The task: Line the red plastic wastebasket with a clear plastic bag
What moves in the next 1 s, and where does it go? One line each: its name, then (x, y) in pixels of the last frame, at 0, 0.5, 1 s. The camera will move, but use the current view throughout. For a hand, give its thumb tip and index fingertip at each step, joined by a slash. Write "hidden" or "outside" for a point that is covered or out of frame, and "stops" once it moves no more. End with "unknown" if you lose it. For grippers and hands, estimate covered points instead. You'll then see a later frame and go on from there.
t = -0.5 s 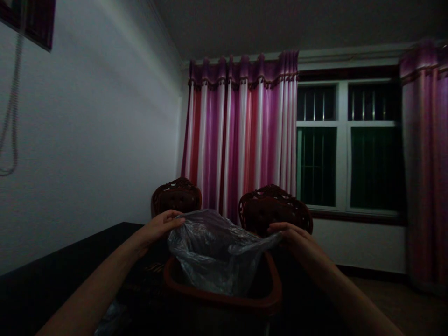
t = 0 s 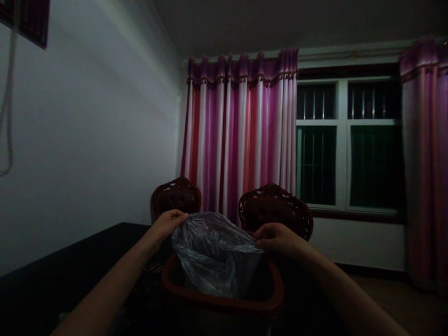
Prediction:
left hand: (191, 213)/(187, 220) (196, 217)/(196, 224) (182, 242)/(175, 250)

